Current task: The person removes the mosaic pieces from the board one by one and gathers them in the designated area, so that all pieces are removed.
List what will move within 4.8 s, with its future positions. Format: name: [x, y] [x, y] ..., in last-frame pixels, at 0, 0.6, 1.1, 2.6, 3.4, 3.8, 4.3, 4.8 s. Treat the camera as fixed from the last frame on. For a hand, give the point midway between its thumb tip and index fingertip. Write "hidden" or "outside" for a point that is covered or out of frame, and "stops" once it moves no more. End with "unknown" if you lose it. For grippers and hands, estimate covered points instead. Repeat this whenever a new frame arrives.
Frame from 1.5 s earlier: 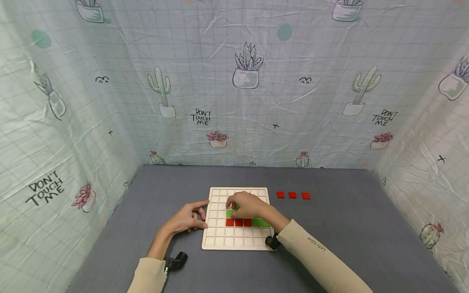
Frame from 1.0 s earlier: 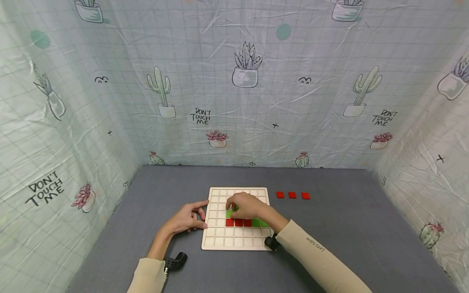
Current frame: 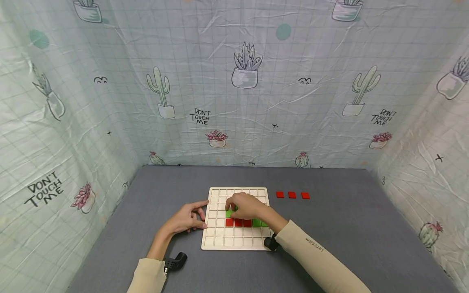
green square mosaic tile: [229, 214] [230, 214] [230, 214] [230, 213] [239, 208] [247, 205] [257, 203] [268, 200]
right hand: [227, 216] [228, 214] [228, 213] [227, 211] [237, 205] [244, 202] [254, 201] [266, 197]

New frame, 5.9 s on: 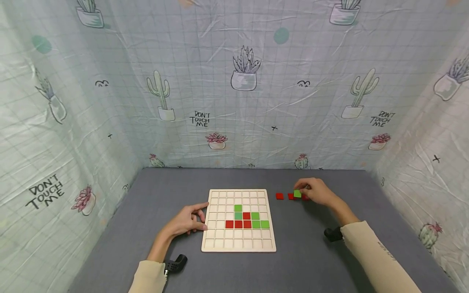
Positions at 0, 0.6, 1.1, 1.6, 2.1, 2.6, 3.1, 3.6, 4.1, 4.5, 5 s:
green square mosaic tile: [298, 194] [314, 195] [318, 196] stops
right hand: [296, 190] [313, 192] [317, 194] [316, 198] [317, 198] [317, 199] [317, 199] [317, 199] [314, 197] [302, 197] [282, 201]

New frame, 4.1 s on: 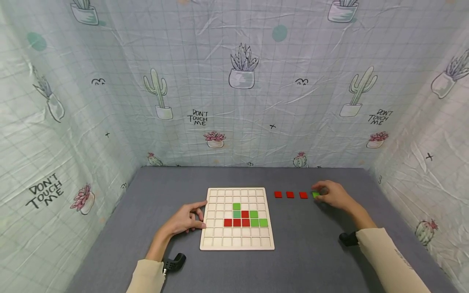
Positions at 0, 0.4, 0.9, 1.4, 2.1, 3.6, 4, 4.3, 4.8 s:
right hand: [312, 195] [300, 195] [280, 199] [263, 202] [238, 209] [225, 225] stops

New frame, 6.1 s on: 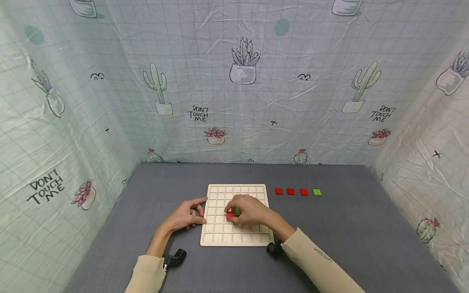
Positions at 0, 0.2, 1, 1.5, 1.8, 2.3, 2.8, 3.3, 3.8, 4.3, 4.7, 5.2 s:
red square mosaic tile: [230, 216] [234, 212] [265, 201] [279, 201] [281, 202] [281, 202] [281, 201] [281, 201] [282, 201] hidden hidden hidden
right hand: [228, 217] [232, 214] [263, 203] [277, 202] [279, 202] [279, 202] [280, 201] [280, 201] [280, 201] [268, 199] [255, 197] [240, 200]

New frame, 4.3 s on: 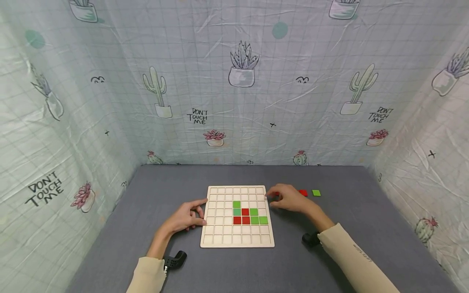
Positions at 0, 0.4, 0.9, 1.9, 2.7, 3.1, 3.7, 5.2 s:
green square mosaic tile: [237, 204] [237, 204] [237, 204] [237, 204] [237, 205] [237, 204] [236, 204] [262, 196]
right hand: [267, 201] [254, 199] [239, 202] [235, 204] [233, 205] [233, 204] [233, 203] [259, 193]

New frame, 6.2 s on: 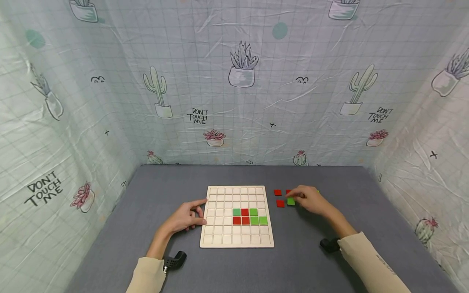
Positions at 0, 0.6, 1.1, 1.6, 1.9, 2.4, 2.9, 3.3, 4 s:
right hand: [289, 198] [293, 201] [291, 205] [291, 204] [291, 205] [291, 205] [291, 205] [291, 204] [267, 202]

